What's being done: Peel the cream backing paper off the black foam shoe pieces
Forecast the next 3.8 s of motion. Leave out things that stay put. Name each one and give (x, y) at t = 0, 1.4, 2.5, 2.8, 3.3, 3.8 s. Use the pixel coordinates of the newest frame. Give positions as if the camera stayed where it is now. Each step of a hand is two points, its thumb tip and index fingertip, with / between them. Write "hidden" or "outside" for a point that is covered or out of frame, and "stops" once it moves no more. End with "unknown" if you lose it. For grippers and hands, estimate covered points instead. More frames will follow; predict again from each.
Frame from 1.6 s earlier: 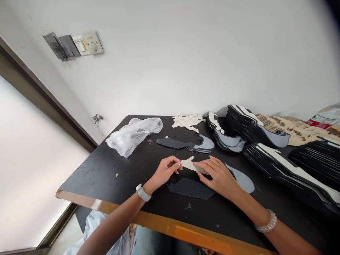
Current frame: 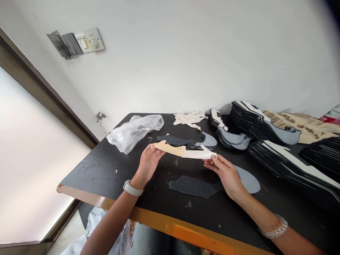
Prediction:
cream adhesive strip: (198, 153) (204, 206) (191, 188) stops
left hand: (157, 145)/(157, 146) (208, 230)/(198, 208) (178, 180)/(175, 186) stops
right hand: (213, 155)/(207, 157) (195, 239)/(186, 193) (197, 183)/(202, 181) (197, 183)/(201, 181) (197, 183)/(202, 183) (197, 184)/(203, 185)

